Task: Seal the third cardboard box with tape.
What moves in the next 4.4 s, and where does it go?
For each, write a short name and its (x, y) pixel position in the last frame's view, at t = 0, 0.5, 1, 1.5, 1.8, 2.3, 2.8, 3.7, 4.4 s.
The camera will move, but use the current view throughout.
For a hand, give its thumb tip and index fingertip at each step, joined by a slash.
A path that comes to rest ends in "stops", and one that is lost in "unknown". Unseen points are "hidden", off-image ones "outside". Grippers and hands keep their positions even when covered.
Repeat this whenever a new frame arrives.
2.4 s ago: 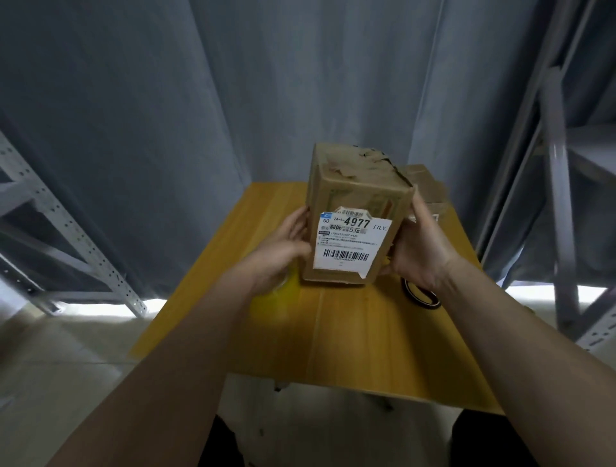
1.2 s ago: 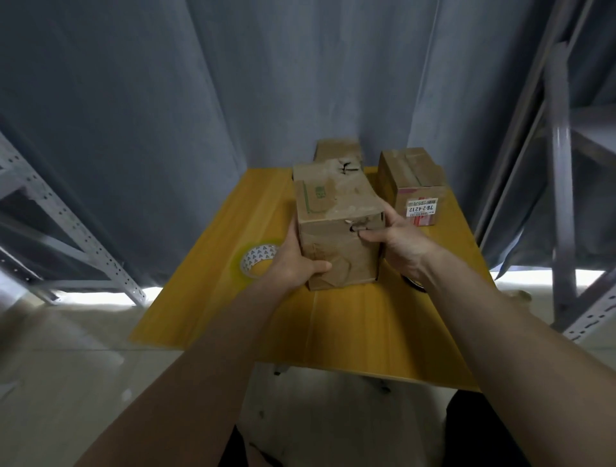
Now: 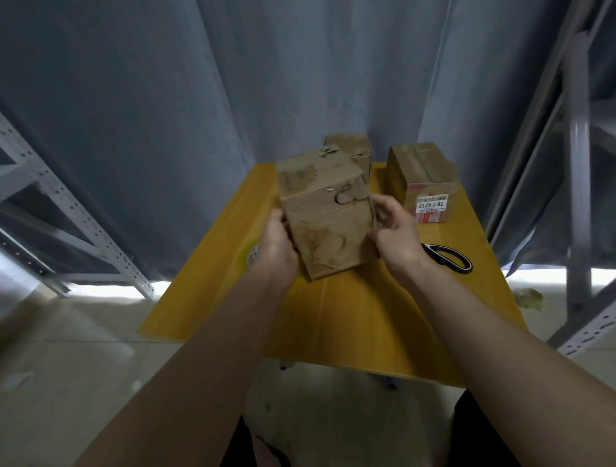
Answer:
yellow packing tape roll: (250, 257) (250, 257) (244, 280) (130, 349) (246, 320) (292, 323) (285, 327) (287, 303) (291, 304)
left hand: (285, 208)/(309, 207) (283, 276)/(266, 249) (287, 284)/(270, 271) (261, 279)/(265, 259) (273, 238)/(295, 253) (322, 246)/(324, 263) (272, 213)/(307, 253) (282, 218)/(289, 249) (291, 231)/(291, 258)
right hand: (370, 233)/(363, 198) (397, 243)/(407, 231) (342, 273)/(326, 269) (236, 236)/(273, 264) (329, 217)/(319, 258) (327, 226)/(338, 267) (331, 276)/(318, 270) (330, 254)/(312, 265) (338, 266)/(319, 266)

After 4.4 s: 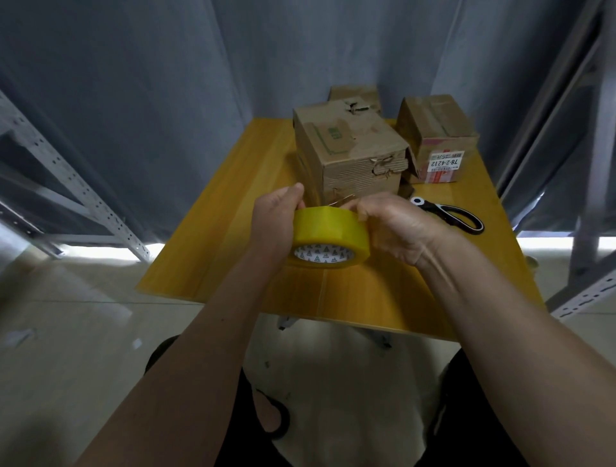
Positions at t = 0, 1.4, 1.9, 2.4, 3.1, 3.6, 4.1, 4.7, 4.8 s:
yellow packing tape roll: (327, 237) (363, 240) (360, 247) (356, 247) stops
left hand: (298, 183)/(299, 211) (336, 211)/(339, 225) (365, 232)/(364, 235) (357, 222)/(364, 233) (369, 237)/(370, 239) (363, 244)/(368, 244) (359, 240)/(369, 241) stops
right hand: (350, 221)/(330, 220) (377, 225)/(355, 229) (388, 171)/(392, 205) (362, 171)/(367, 206) (355, 174)/(361, 208) (353, 176)/(364, 210) stops

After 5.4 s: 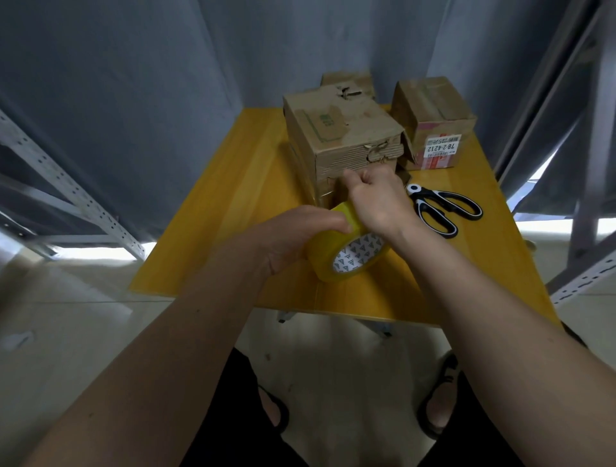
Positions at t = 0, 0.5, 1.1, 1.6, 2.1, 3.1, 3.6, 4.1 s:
yellow packing tape roll: (349, 241) (348, 242) (348, 241) (349, 240) (348, 241) (354, 227) stops
left hand: (353, 236)/(360, 236) (355, 231)/(362, 228) (348, 219)/(365, 226) (350, 216)/(365, 228) (348, 219)/(363, 227) (354, 211)/(350, 214) (335, 196)/(337, 186) (331, 188)/(334, 184)
right hand: (345, 166)/(358, 200) (344, 167)/(354, 202) (342, 167)/(354, 199) (343, 167)/(355, 200) (341, 167)/(354, 200) (349, 174)/(344, 203) (344, 179)/(335, 214) (337, 178)/(330, 220)

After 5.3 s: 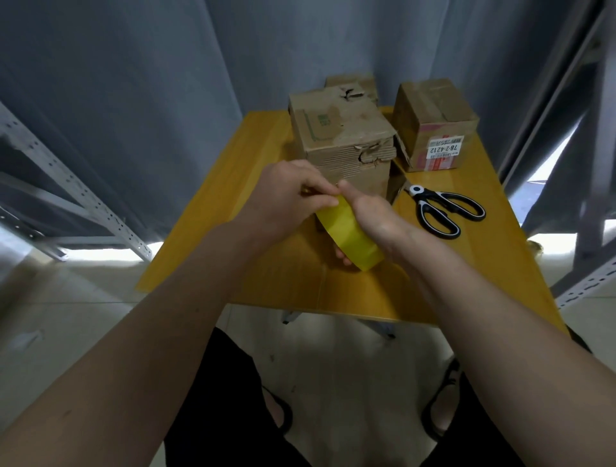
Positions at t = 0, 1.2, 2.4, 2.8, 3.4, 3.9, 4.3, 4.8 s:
yellow packing tape roll: (350, 231) (361, 224) (368, 228) (382, 234) (386, 217) (408, 157) (419, 148) (422, 150)
left hand: (334, 198)/(337, 184) (336, 180)/(343, 180) (364, 201)/(365, 193) (377, 194)/(373, 195) (355, 140)/(350, 134) (358, 67)/(361, 65) (364, 62)/(370, 43) (360, 87)/(337, 58)
right hand: (336, 181)/(332, 228) (348, 180)/(341, 222) (358, 176)/(344, 223) (369, 180)/(355, 221) (373, 235)/(364, 210) (375, 154)/(389, 155) (413, 124)/(412, 134) (404, 140)/(414, 131)

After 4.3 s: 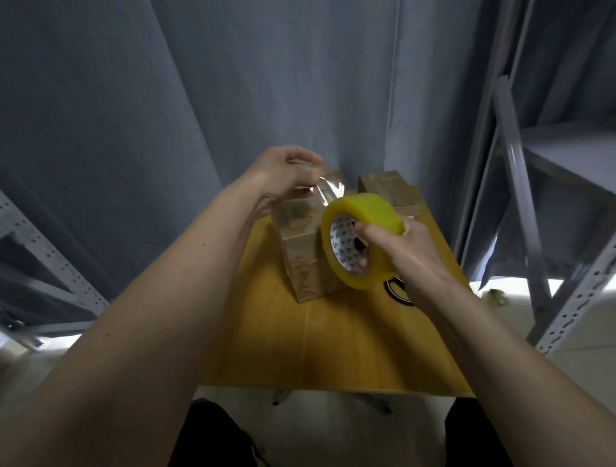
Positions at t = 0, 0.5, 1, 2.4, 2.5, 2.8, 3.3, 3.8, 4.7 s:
large brown cardboard box with green print: (310, 243) (310, 243) (310, 243) (308, 237) (314, 241) (327, 246) stops
yellow packing tape roll: (362, 241) (364, 243) (365, 182) (338, 168) (334, 171) (332, 177) (345, 172) (343, 164) (343, 169)
left hand: (318, 180)/(319, 168) (317, 195)/(299, 173) (304, 136)/(303, 136) (285, 185)/(287, 190) (278, 193)/(281, 193) (270, 200)/(272, 203) (261, 194)/(261, 199) (265, 194)/(264, 201) (274, 217)/(280, 233)
right hand: (354, 224)/(356, 230) (349, 236)/(356, 229) (361, 187)/(365, 170) (345, 168)/(349, 164) (340, 171)/(341, 160) (338, 184)/(339, 168) (347, 168)/(356, 150) (354, 155)/(360, 149) (348, 160)/(353, 164)

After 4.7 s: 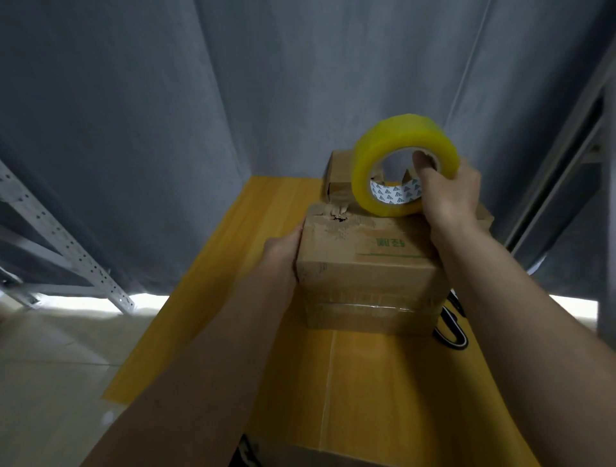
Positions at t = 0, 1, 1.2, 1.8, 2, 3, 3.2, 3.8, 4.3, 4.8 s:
large brown cardboard box with green print: (372, 267) (376, 270) (375, 271) (377, 269) (376, 270) (381, 273) (386, 273) stops
yellow packing tape roll: (404, 167) (400, 166) (396, 166) (395, 167) (394, 169) (391, 169) (394, 170) (398, 164) (414, 173) (417, 175)
left hand: (304, 217)/(308, 235) (337, 198)/(326, 215) (334, 199)/(325, 198) (380, 227)/(336, 188) (378, 224)/(334, 190) (331, 207)/(336, 207) (333, 213)/(343, 215) (394, 244)/(341, 185) (392, 244)/(333, 191) (385, 240)/(361, 209)
right hand: (416, 155)/(418, 161) (417, 152)/(420, 163) (407, 159)/(415, 169) (412, 154)/(418, 163) (409, 154)/(420, 161) (394, 163)/(413, 166) (395, 177)/(410, 171) (406, 154)/(410, 159) (426, 165)/(434, 158) (430, 169)/(447, 159)

